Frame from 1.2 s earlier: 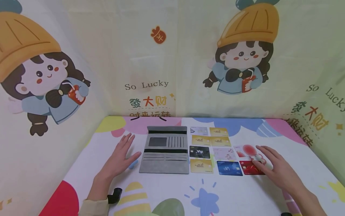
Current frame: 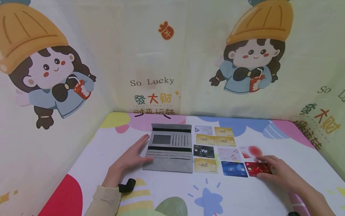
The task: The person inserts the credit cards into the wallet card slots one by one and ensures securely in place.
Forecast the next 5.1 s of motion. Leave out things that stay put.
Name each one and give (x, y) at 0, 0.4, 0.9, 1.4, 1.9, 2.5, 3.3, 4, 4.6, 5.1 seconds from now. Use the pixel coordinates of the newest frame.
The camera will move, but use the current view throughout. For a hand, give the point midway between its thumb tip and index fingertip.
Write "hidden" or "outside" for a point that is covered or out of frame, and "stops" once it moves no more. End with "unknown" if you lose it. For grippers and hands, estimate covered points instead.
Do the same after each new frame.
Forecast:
red VIP card: (258, 169) (258, 169) (258, 169) (259, 169) (261, 169) (262, 169) (261, 170) (260, 167) (248, 158) (234, 152)
left hand: (151, 148) (151, 151) (151, 153) stops
right hand: (258, 168) (258, 170) (258, 170) (260, 169) (260, 170) (261, 169) (261, 168) (260, 164) (248, 155) (234, 149)

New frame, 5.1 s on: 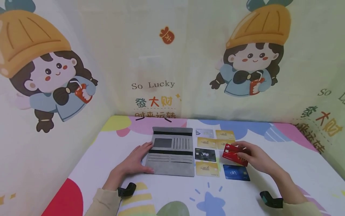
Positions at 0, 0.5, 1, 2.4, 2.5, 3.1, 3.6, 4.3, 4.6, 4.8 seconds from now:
red VIP card: (236, 155) (221, 150) (206, 148) (173, 146) (170, 148) (160, 151) (158, 152) (158, 153) stops
right hand: (235, 152) (220, 147) (206, 144) (170, 143) (167, 145) (158, 148) (156, 149) (156, 153) (155, 155) (155, 156)

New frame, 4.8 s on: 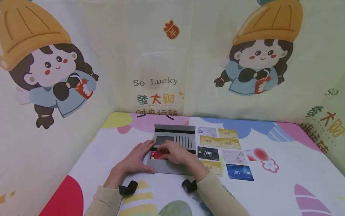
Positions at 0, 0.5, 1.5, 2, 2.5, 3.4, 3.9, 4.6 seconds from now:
right hand: (158, 156) (157, 158) (156, 160) (155, 159) (158, 152) (177, 142) (197, 144) (217, 149)

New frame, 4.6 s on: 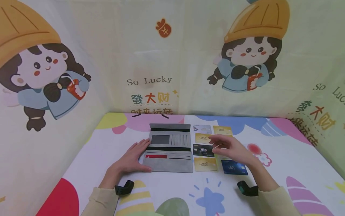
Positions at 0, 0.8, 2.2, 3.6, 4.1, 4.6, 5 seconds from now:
blue VIP card: (234, 167) (234, 167) (235, 167) (236, 167) (235, 167) (227, 161) (215, 155)
right hand: (211, 146) (226, 156) (231, 169) (231, 164) (231, 163) (224, 156) (213, 151)

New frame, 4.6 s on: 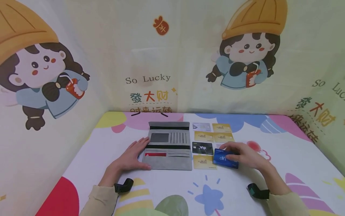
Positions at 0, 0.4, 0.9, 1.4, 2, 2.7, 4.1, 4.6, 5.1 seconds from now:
blue VIP card: (226, 158) (214, 153) (202, 147) (191, 145) (179, 144) (168, 145) (157, 144) (156, 147) (156, 147)
right hand: (223, 154) (212, 149) (200, 143) (188, 141) (176, 141) (165, 141) (153, 140) (152, 143) (152, 144)

